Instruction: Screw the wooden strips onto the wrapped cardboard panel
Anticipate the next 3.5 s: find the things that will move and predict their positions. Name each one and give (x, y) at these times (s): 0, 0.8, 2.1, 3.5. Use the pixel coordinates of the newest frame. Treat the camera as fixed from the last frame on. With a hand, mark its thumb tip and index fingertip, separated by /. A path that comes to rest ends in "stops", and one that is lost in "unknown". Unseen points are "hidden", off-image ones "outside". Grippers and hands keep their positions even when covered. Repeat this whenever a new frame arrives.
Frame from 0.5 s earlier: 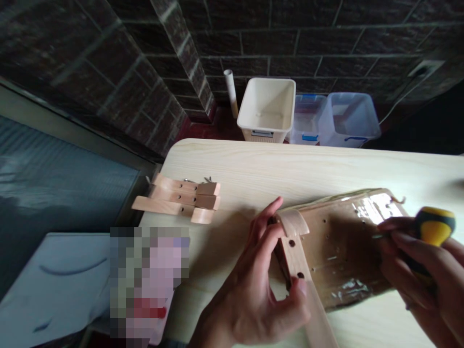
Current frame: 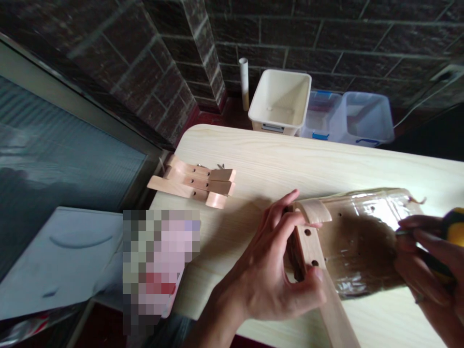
yellow and black screwdriver: (446, 246) (445, 250) (386, 272) hidden
wooden strip with curved end: (320, 276) (321, 272) (331, 290) (320, 291)
small metal screw: (399, 233) (387, 233) (341, 261) hidden
left hand: (318, 281)/(321, 229) (317, 286)/(322, 225) (324, 285)/(325, 222) (323, 314)/(315, 224)
right hand: (407, 238)/(405, 231) (402, 240)/(395, 228) (356, 276)/(349, 258) unknown

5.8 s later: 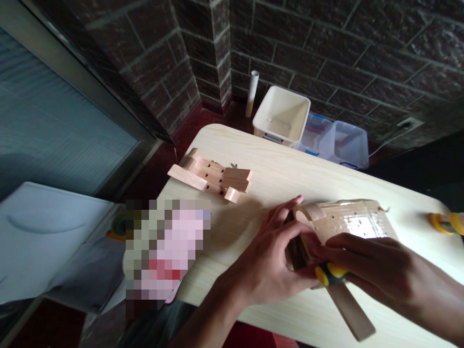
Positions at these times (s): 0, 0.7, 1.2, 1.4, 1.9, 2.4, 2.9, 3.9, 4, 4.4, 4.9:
yellow and black screwdriver: (335, 274) (340, 275) (449, 237) (355, 237) (343, 230) (348, 234) (360, 241) (355, 242) (355, 242) (358, 242) (385, 255)
wooden strip with curved end: (332, 282) (333, 285) (329, 272) stops
left hand: (328, 282)/(321, 246) (332, 280)/(318, 246) (323, 255)/(329, 253) (322, 251)/(330, 250) (322, 256)/(327, 255) (320, 254)/(321, 252) (325, 256)/(322, 251) (320, 257)/(324, 239) (319, 257)/(324, 239) (322, 256)/(324, 251) (320, 257)/(326, 255)
right hand: (345, 270)/(317, 261) (342, 271)/(316, 253) (386, 236)/(378, 231) (335, 240)/(340, 247) (323, 231)/(330, 241) (332, 234)/(338, 248) (343, 253)/(337, 253) (335, 255)/(330, 250) stops

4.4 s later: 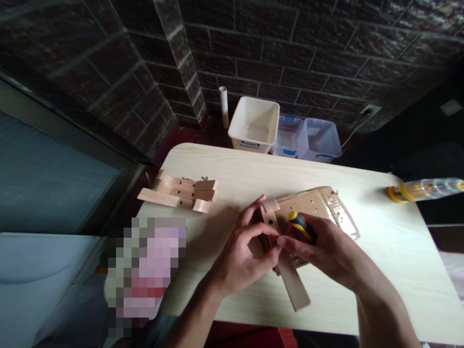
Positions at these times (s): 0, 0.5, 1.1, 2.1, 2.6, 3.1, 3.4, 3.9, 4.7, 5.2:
yellow and black screwdriver: (302, 227) (310, 234) (328, 247) (295, 253) (312, 262) (306, 264) (290, 258) (300, 268) (297, 266) (292, 265)

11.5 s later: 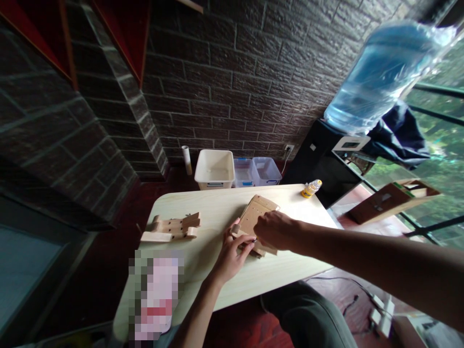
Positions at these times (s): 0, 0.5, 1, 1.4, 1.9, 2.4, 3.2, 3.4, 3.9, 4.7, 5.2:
yellow and black screwdriver: hidden hidden hidden (257, 236) (260, 234) (262, 224) (270, 208) (274, 206) (275, 206) (259, 202) (260, 200)
wooden strip with curved end: (255, 243) (255, 242) (256, 242) (256, 243) (257, 243) (253, 239) (259, 228) (261, 228) (261, 226) (247, 215) (248, 212)
tape-wrapped cardboard panel: (257, 222) (256, 222) (257, 222) (257, 222) (257, 222) (254, 220) (259, 211) (260, 210) (259, 210) (242, 199) (242, 197)
left hand: (250, 245)/(253, 240) (250, 244)/(253, 240) (251, 244)/(253, 240) (251, 243)/(252, 240) (253, 243)/(254, 241) (256, 244)/(259, 240) (262, 233)/(262, 227) (262, 232)/(261, 227) (260, 230)/(261, 226) (248, 215)/(247, 214) (248, 214)/(249, 211)

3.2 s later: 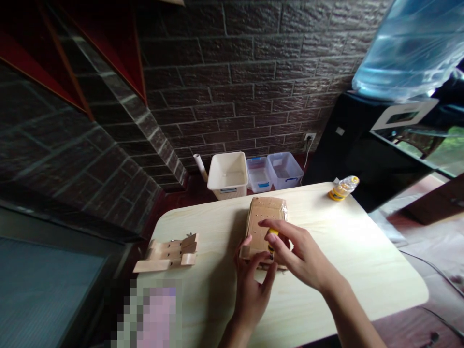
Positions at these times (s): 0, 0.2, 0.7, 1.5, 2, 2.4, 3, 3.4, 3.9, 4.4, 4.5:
yellow and black screwdriver: (273, 241) (279, 236) (284, 231) (259, 227) (261, 222) (255, 221) (257, 215) (259, 215) (261, 217) (259, 220) (259, 220)
wooden strip with curved end: (267, 257) (270, 257) (270, 256) (249, 240) (251, 235) (247, 235) (250, 234) stops
tape-wrapped cardboard panel: (266, 231) (267, 231) (266, 230) (242, 217) (244, 213) stops
left hand: (271, 266)/(271, 256) (271, 264)/(270, 256) (268, 261)/(269, 254) (251, 240)/(250, 237) (250, 238)/(253, 232) (247, 239)/(250, 233) (252, 236)/(252, 232) stops
right hand: (270, 236)/(258, 227) (282, 231)/(269, 220) (282, 233)/(273, 226) (253, 236)/(248, 234) (256, 231)/(252, 215) (260, 231)/(252, 211) (261, 226)/(256, 204) (264, 225)/(259, 203) (264, 228)/(261, 206) (265, 229)/(259, 210) (264, 229)/(259, 211)

